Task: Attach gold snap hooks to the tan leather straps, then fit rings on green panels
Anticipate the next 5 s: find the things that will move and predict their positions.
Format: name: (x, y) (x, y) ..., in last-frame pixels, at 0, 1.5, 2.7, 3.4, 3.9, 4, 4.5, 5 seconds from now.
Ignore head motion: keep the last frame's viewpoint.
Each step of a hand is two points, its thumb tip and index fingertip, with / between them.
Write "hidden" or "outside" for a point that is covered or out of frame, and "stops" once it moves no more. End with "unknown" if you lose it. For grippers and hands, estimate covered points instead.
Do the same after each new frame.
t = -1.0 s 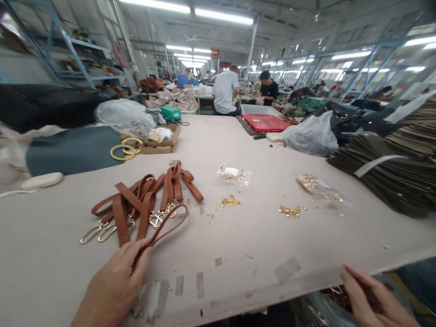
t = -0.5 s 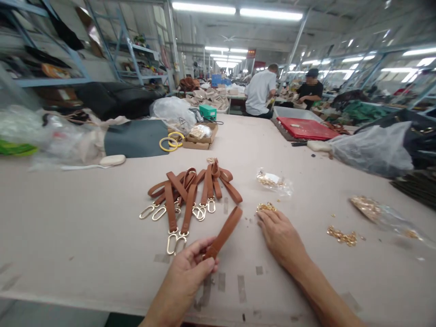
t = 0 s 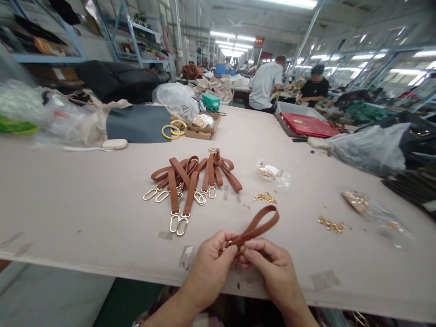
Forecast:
tan leather strap with snap hook: (253, 229) hidden (279, 239) (316, 269) outside outside hidden hidden
right hand: (244, 251)/(243, 252) (362, 230)/(358, 225) (274, 259)/(272, 259) (286, 276)/(278, 264) unknown

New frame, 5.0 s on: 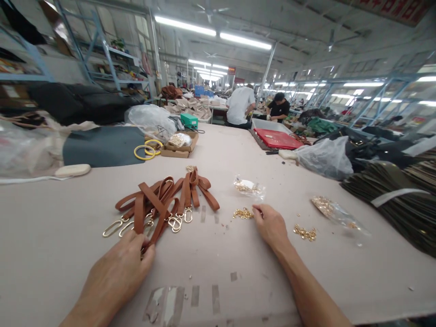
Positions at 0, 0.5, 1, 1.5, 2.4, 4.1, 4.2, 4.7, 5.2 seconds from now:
tan leather strap with snap hook: (159, 227) (162, 227) (164, 231) (171, 244) (223, 261) hidden (243, 252) (248, 254) (252, 255)
left hand: (150, 243)/(148, 251) (148, 247)/(146, 252) (142, 254)/(143, 257) (128, 265)/(142, 257) (203, 290)/(216, 293) unknown
right hand: (255, 210)/(251, 209) (255, 205)/(254, 207) (250, 225)/(245, 223) (233, 226)/(233, 225) (210, 313)/(211, 314) (300, 214)/(293, 210) (300, 213)/(293, 210) (273, 268)/(276, 264) (241, 292)/(239, 291)

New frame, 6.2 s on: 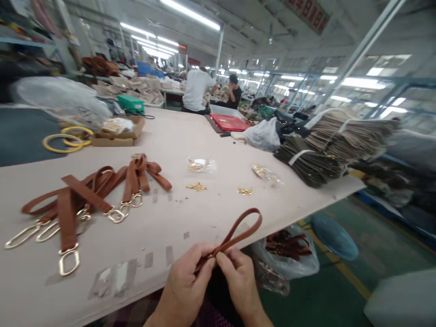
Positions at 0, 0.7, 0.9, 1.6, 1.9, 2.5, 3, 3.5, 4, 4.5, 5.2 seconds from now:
tan leather strap with snap hook: (67, 221) (67, 221) (65, 219) outside (63, 234) (169, 219) (181, 225) (197, 229) (181, 209) (181, 210) (186, 214)
left hand: (216, 260)/(223, 252) (85, 250)/(76, 251) (77, 241)/(59, 253) (17, 261)/(29, 261) (74, 254)/(87, 251) (166, 249)/(175, 237) (166, 265)/(180, 245) (185, 263)/(192, 258) (165, 234)/(170, 228) (169, 233)/(175, 228) (169, 237)/(176, 237)

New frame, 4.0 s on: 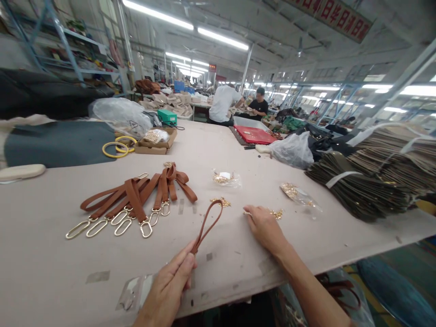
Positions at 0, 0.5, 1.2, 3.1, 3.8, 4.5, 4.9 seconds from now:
tan leather strap with snap hook: (206, 226) (206, 227) (211, 234) hidden hidden hidden hidden
tan leather strap with snap hook: (136, 201) (136, 201) (136, 201) (132, 197) (132, 220) (177, 236) (189, 241)
left hand: (190, 253)/(193, 245) (194, 252)/(198, 246) (193, 258)/(200, 258) (149, 210)/(133, 216) (140, 245)/(145, 245) (173, 262)/(177, 261) (183, 267)/(189, 261)
right hand: (250, 215)/(244, 212) (247, 209)/(244, 212) (207, 260)/(201, 263) (315, 266)/(314, 264) (227, 207)/(229, 211) (235, 238)/(231, 232) (227, 239)/(224, 236)

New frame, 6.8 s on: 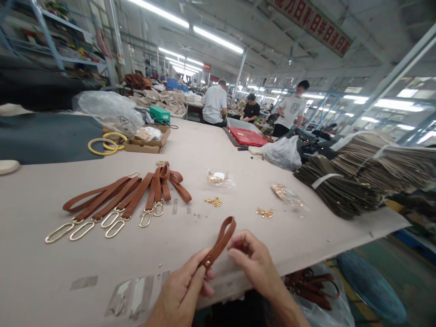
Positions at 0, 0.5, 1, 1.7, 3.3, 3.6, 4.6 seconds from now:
tan leather strap with snap hook: (182, 191) (182, 191) (182, 191) (182, 191) (185, 195) (182, 222) (186, 255)
right hand: (234, 247)/(234, 245) (259, 212)/(254, 214) (255, 217)/(253, 218) (215, 267)/(206, 273) (309, 269)/(310, 263) (239, 223)/(234, 221) (216, 253)/(213, 253)

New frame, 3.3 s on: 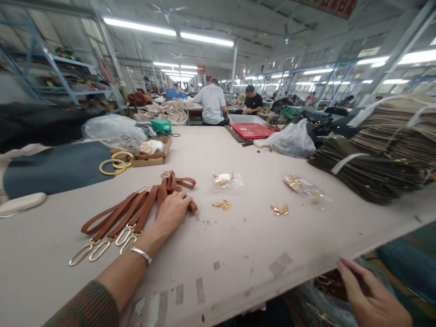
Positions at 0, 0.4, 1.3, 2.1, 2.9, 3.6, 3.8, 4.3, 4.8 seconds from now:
tan leather strap with snap hook: (190, 203) (187, 232) (192, 269) (209, 289) (207, 267) (206, 273) (209, 271) (209, 272) (212, 274)
left hand: (187, 203)/(192, 204) (182, 254)/(197, 251) (198, 265)/(207, 256) (211, 297)/(226, 281) (208, 267)/(218, 273) (212, 270)/(215, 270) (213, 272)/(217, 274) (214, 273)/(222, 264) (214, 278)/(224, 269)
right hand: (336, 269)/(337, 261) (248, 225)/(243, 223) (223, 265)/(222, 263) (217, 293)/(215, 297) (275, 223)/(272, 217) (270, 214)/(266, 213) (244, 246)/(244, 245) (227, 277)/(212, 279) (226, 275)/(214, 273)

